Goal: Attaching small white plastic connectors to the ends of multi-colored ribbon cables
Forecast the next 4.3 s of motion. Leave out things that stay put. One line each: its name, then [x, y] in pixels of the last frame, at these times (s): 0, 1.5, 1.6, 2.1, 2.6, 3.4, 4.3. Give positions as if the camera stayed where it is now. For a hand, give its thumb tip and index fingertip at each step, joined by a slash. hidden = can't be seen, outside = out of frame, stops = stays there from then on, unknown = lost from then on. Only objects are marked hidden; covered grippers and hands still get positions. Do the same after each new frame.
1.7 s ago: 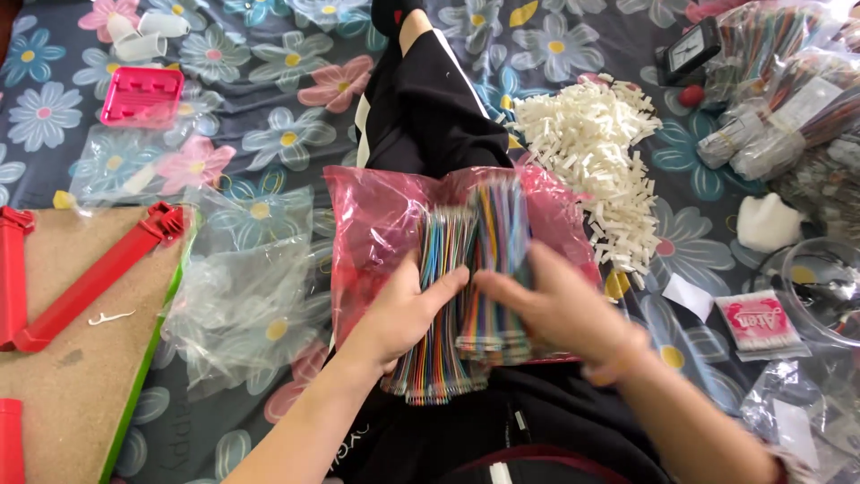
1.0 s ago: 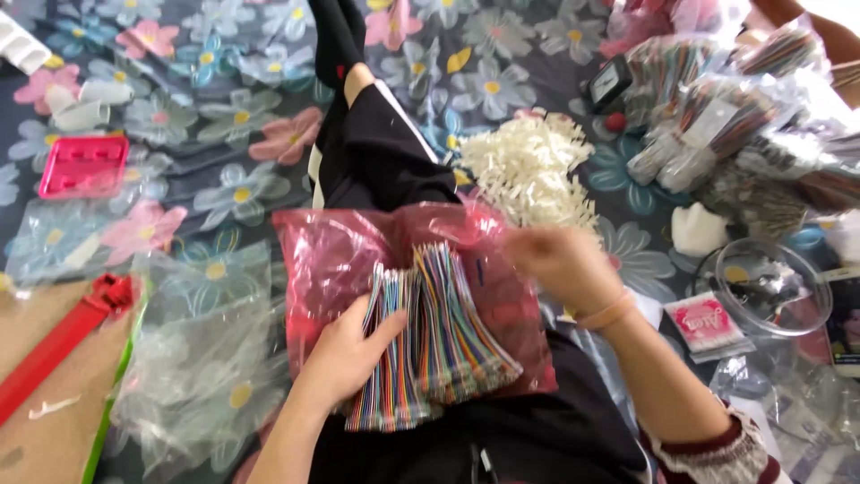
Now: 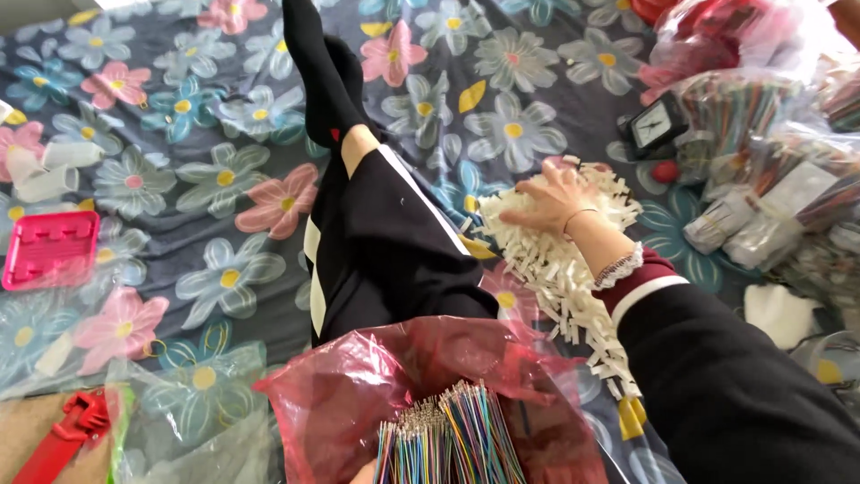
bundle of multi-colored ribbon cables: [414, 450] outside outside outside outside outside outside
handful of white plastic connectors: [554, 212] [405, 369] stops
handful of white plastic connectors: hidden hidden hidden [617, 313] [647, 288] [424, 346] [424, 346]
left hand: [397, 460]/[400, 425] outside outside/[408, 483] outside/[413, 471] outside/[413, 472] outside/[410, 472] outside
right hand: [497, 219]/[516, 191] [360, 419]/[353, 373] [398, 380]/[368, 344] [607, 323]/[598, 289] [637, 262]/[649, 260] [595, 281]/[593, 281] [695, 379]/[682, 375]

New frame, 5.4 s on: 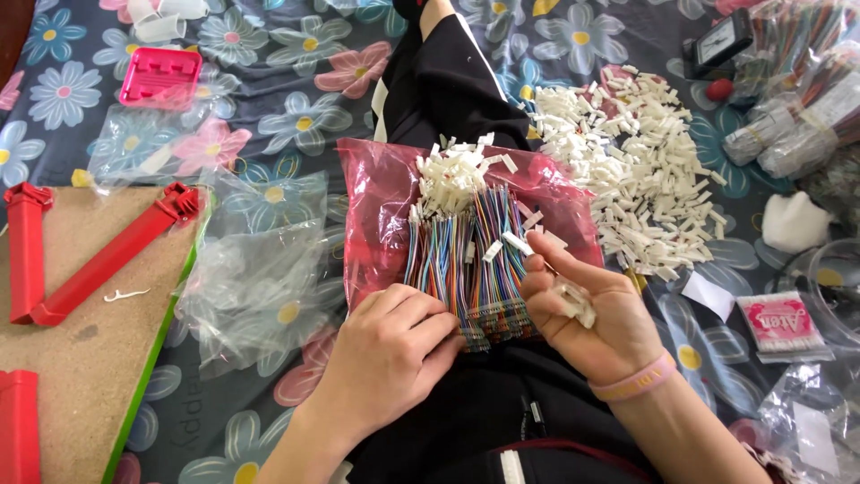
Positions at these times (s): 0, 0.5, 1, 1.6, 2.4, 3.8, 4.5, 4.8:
handful of white plastic connectors: [572, 298] [552, 312] [537, 358] [523, 335] [519, 348] [542, 327] [536, 335] [542, 328]
single rainbow ribbon cable: hidden [475, 272] [469, 261] [440, 273] [425, 283] [438, 376] [443, 381] [457, 382]
left hand: [460, 335]/[449, 328] [471, 321]/[457, 326] [513, 353]/[498, 337] [481, 314]/[493, 298] [410, 236]/[433, 238] [491, 315]/[501, 317] [486, 318]/[497, 320] [490, 334]/[497, 347]
right hand: [550, 257]/[531, 238] [532, 261]/[510, 254] [485, 311]/[508, 341] [473, 338]/[470, 349] [469, 354]/[473, 373] [516, 262]/[474, 291] [507, 276]/[527, 333] [494, 305]/[474, 313]

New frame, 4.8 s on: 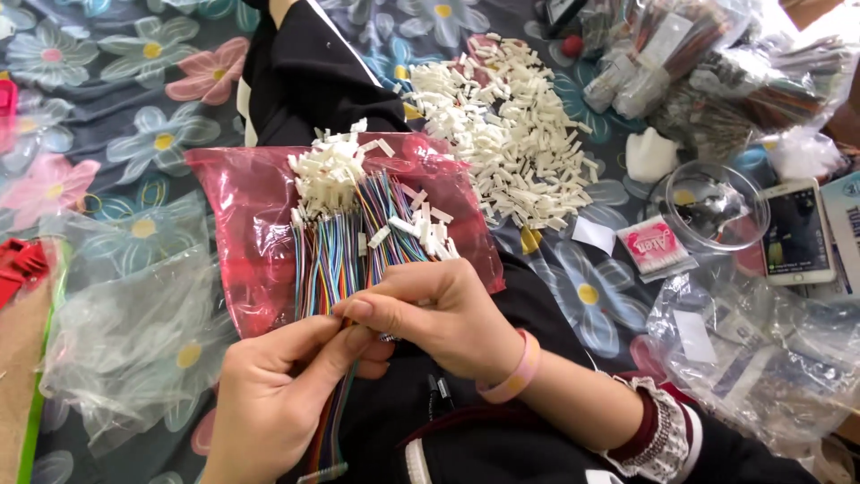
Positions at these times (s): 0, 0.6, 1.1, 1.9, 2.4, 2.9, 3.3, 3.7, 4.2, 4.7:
handful of white plastic connectors: [416, 316] [424, 302] [431, 291] [424, 296] [421, 311] [425, 326] [437, 360] [439, 367] [435, 358] [442, 348]
single rainbow ribbon cable: [336, 397] [339, 397] [332, 370] [329, 355] [333, 336] [340, 398] [339, 391] [328, 391] [353, 384] [379, 374]
left hand: [365, 336]/[380, 346] [372, 332]/[389, 331] [349, 322]/[358, 314] [347, 318]/[356, 301] [357, 326]/[367, 312] [382, 364]/[395, 370] [382, 365]/[399, 367] [364, 363]/[381, 360] [386, 382]/[396, 391] [393, 383]/[403, 388]
right hand: [355, 308]/[342, 320] [363, 301]/[358, 317] [370, 286]/[368, 300] [364, 290]/[347, 294] [388, 264]/[353, 259] [383, 325]/[383, 316] [386, 337]/[359, 328] [385, 347]/[377, 347] [385, 345]/[369, 354] [394, 334]/[378, 333]

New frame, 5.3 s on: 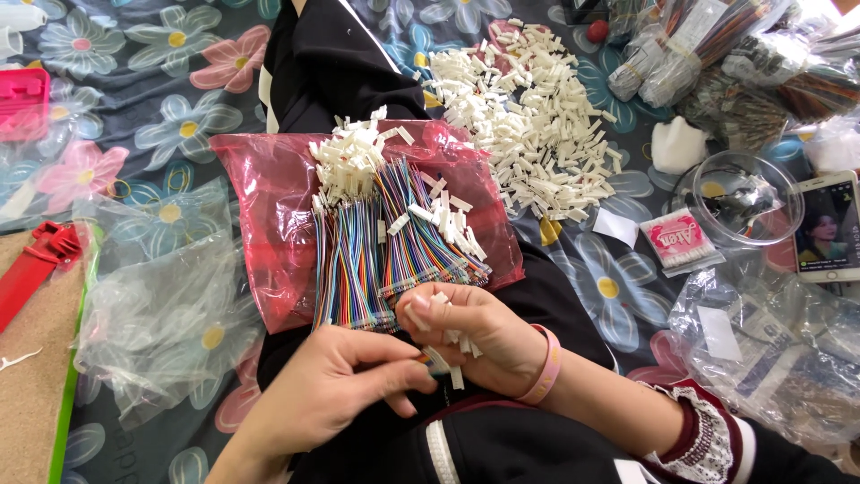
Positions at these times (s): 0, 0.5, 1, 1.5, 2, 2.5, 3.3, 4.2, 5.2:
handful of white plastic connectors: [453, 331] [449, 344] [449, 345] [443, 342] [432, 331] [435, 323] [471, 352] [454, 321] [453, 293]
single rainbow ribbon cable: [414, 359] [429, 356] [406, 342] [394, 343] [395, 369] [401, 365] [393, 360] [368, 339] [308, 338]
small white plastic connector: hidden hidden hidden hidden [396, 335] [408, 324] [410, 335] [399, 314] [393, 284]
left hand: [426, 374]/[435, 385] [442, 374]/[452, 380] [413, 350]/[427, 354] [397, 354]/[412, 363] [398, 379]/[408, 389] [408, 375]/[417, 386] [394, 368]/[399, 377] [376, 342]/[384, 350] [373, 313]/[377, 319]
right hand: [412, 303]/[413, 317] [411, 295]/[405, 304] [413, 312]/[387, 324] [412, 351]/[408, 341] [394, 339]/[402, 340] [410, 311]/[412, 329] [419, 341]/[407, 343] [408, 318]/[397, 307] [404, 285]/[389, 276]

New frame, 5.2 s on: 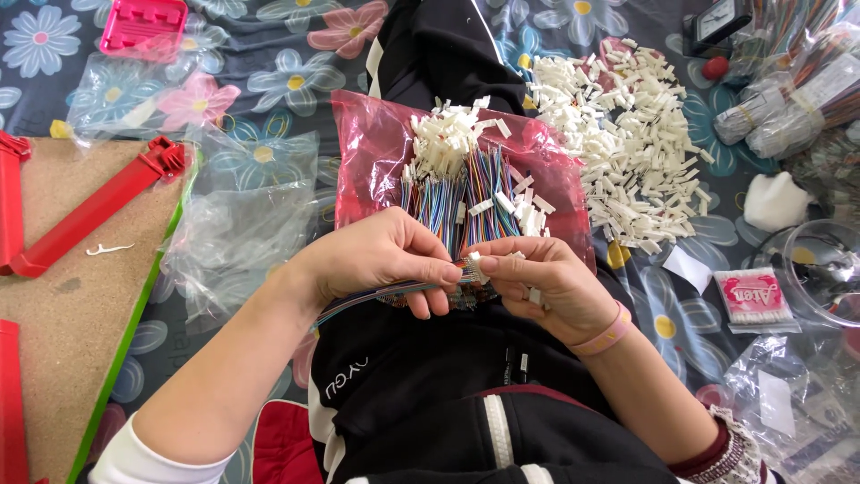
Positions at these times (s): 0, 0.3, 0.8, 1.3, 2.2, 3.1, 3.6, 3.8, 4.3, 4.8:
handful of white plastic connectors: [531, 285] [532, 287] [519, 278] [513, 271] [513, 271] [516, 266] [514, 270] stops
single rainbow ribbon cable: [390, 290] [388, 292] [390, 297] [389, 300] [442, 272] [441, 265] [431, 267] [444, 265] [389, 284] [419, 272]
left hand: [459, 282]/[457, 290] [457, 282]/[456, 290] [453, 290]/[455, 295] [450, 290]/[453, 297] [459, 281]/[465, 302] [455, 269]/[435, 285] [455, 273]/[450, 288] [451, 265]/[438, 278] [462, 265]/[448, 277] [454, 272]/[456, 292]

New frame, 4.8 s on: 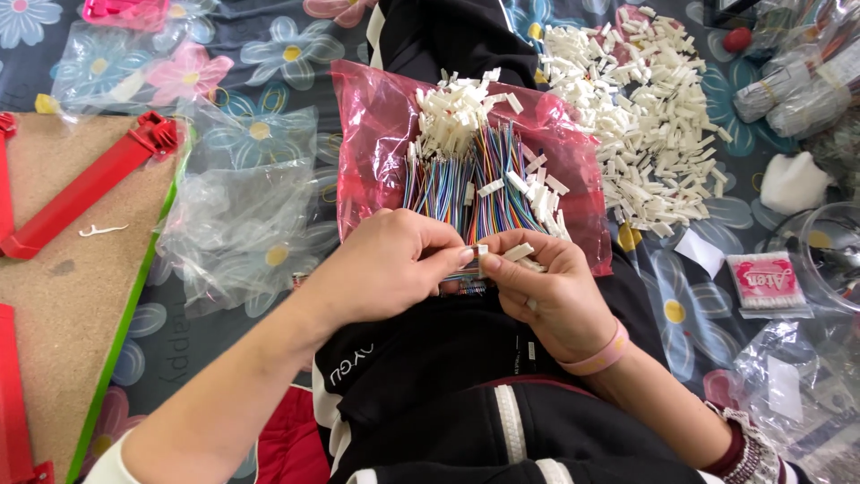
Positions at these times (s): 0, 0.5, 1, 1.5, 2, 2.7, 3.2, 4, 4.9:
handful of white plastic connectors: [525, 261] [523, 257] [543, 263] [516, 291] [547, 319] [512, 279] [520, 271] [521, 269] [528, 274]
single rainbow ribbon cable: [423, 255] [398, 265] [343, 286] [285, 307] [285, 307] [285, 307] [285, 307] [285, 307] hidden
single rainbow ribbon cable: hidden hidden hidden [459, 230] [480, 231] [435, 196] [450, 191] [466, 181] [422, 228]
left hand: [463, 257]/[464, 277] [465, 254]/[450, 265] [329, 217]/[314, 187] [483, 285]/[469, 266] [411, 199]/[458, 196] [456, 242]/[467, 223] [465, 224]/[487, 216] [490, 246]/[503, 234] [431, 154]/[450, 155]
right hand: [483, 258]/[483, 254] [481, 256]/[481, 252] [539, 200]/[504, 218] [494, 242]/[489, 289] [536, 349]/[510, 370] [468, 286]/[469, 301] [473, 278]/[486, 299] [477, 279]/[482, 287] [471, 286]/[453, 275]

